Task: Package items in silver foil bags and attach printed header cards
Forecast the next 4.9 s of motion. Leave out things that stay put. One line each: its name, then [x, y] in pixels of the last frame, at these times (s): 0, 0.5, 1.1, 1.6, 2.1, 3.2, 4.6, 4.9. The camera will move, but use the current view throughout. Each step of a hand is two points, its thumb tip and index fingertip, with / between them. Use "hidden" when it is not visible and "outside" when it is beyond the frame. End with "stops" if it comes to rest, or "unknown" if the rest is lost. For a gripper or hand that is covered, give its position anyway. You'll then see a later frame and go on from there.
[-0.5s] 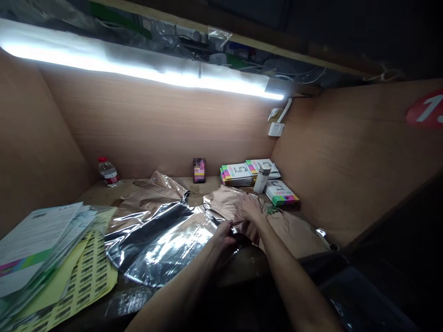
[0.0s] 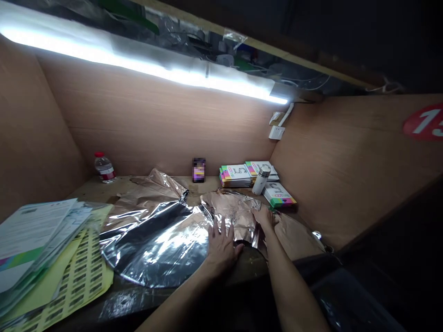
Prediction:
silver foil balloon: [194, 226] [180, 230] [170, 233] [135, 190] [186, 239] [189, 251] [211, 250] [216, 261]
left hand: [241, 244]/[233, 225] [129, 213]/[128, 201] [154, 258]/[152, 240] [109, 217]/[111, 217] [189, 284]/[201, 275] [148, 186]/[148, 186] [200, 220]/[203, 211] [202, 227]/[205, 220]
right hand: [252, 207]/[259, 209] [171, 254]/[166, 247] [204, 225]/[210, 225] [149, 148]/[154, 156] [240, 223]/[244, 223] [233, 224]/[233, 213] outside/[198, 276] [212, 313]/[207, 291]

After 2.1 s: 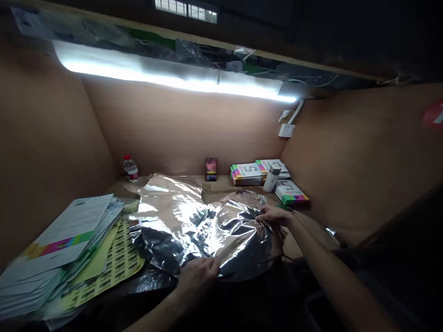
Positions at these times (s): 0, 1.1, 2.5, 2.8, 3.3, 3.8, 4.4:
silver foil balloon: [204, 231] [206, 242] [226, 241] [231, 251] [254, 227] [251, 221] [249, 225]
left hand: [208, 269]/[218, 263] [171, 182]/[171, 183] [216, 214]/[217, 207] [218, 221]/[219, 215] [231, 224]/[220, 232] [243, 229]/[246, 216] [248, 242]/[246, 221]
right hand: [253, 217]/[256, 218] [246, 220]/[245, 210] [213, 309]/[216, 261] [230, 294]/[224, 275] unknown

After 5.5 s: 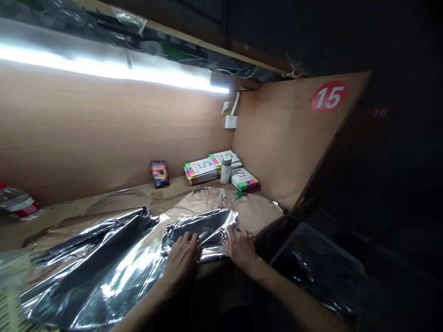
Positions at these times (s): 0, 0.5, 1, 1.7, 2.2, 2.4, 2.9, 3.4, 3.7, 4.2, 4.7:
silver foil balloon: [204, 235] [202, 235] [201, 235] [203, 247] [201, 249] [201, 255] [200, 249] [209, 246] [198, 267] [186, 312] [169, 282]
left hand: [201, 246]/[202, 246] [187, 238]/[178, 255] [187, 239]/[178, 249] [188, 259]/[185, 271] [196, 263]/[202, 246] [193, 283]/[201, 256] [176, 245]/[169, 258] [202, 246]/[196, 242] [195, 255]/[200, 254] [171, 261]/[179, 261] [173, 269]/[172, 269]
right hand: [227, 240]/[225, 229] [221, 232]/[224, 235] [213, 216]/[218, 223] [221, 235]/[222, 238] [203, 259]/[198, 233] [221, 289]/[207, 259] [225, 233]/[226, 238] [229, 227]/[234, 224] [205, 255]/[202, 257] [199, 261]/[194, 267] [177, 272]/[173, 290]

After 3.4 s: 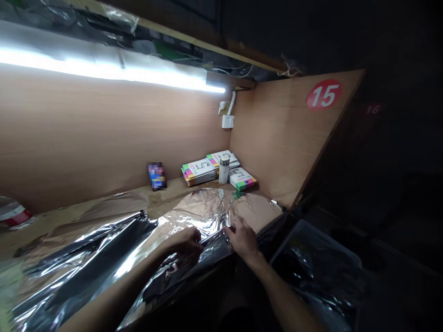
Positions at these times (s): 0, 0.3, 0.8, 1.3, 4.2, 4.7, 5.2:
silver foil balloon: [210, 249] [200, 271] [188, 318] [170, 287] hidden [155, 298] [147, 298]
left hand: [203, 249]/[197, 245] [196, 259]/[201, 258] [171, 266]/[180, 266] [174, 275]/[173, 274] outside outside unknown
right hand: [230, 229]/[234, 225] [206, 258]/[203, 260] [200, 264]/[195, 272] [178, 277]/[175, 296] unknown

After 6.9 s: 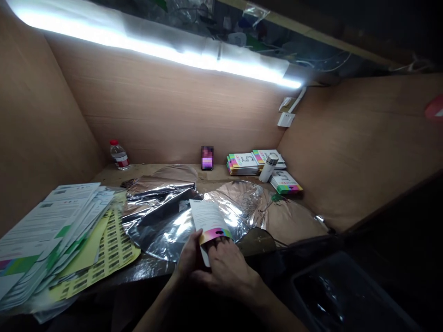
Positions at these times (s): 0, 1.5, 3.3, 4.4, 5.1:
right hand: [192, 272]/[203, 248] [222, 244]/[224, 238] [145, 321]/[132, 330] [138, 305]/[142, 306] [161, 292]/[162, 289]

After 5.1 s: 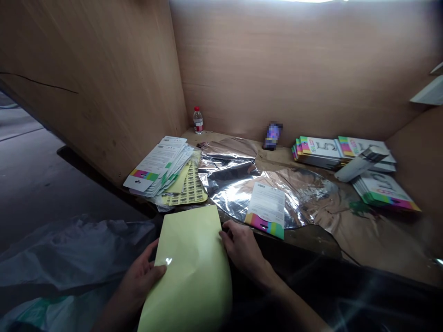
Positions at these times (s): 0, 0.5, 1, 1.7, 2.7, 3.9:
plain glossy yellow sticker sheet: [190, 269] [201, 258] [195, 230] [202, 213] [200, 213] [205, 209]
left hand: [172, 263]/[167, 237] [185, 253]/[195, 235] unknown
right hand: [222, 230]/[221, 228] [232, 203]/[229, 204] [223, 203]/[220, 198] [213, 204]/[208, 204] [209, 199]/[210, 203] [274, 218]/[276, 220]

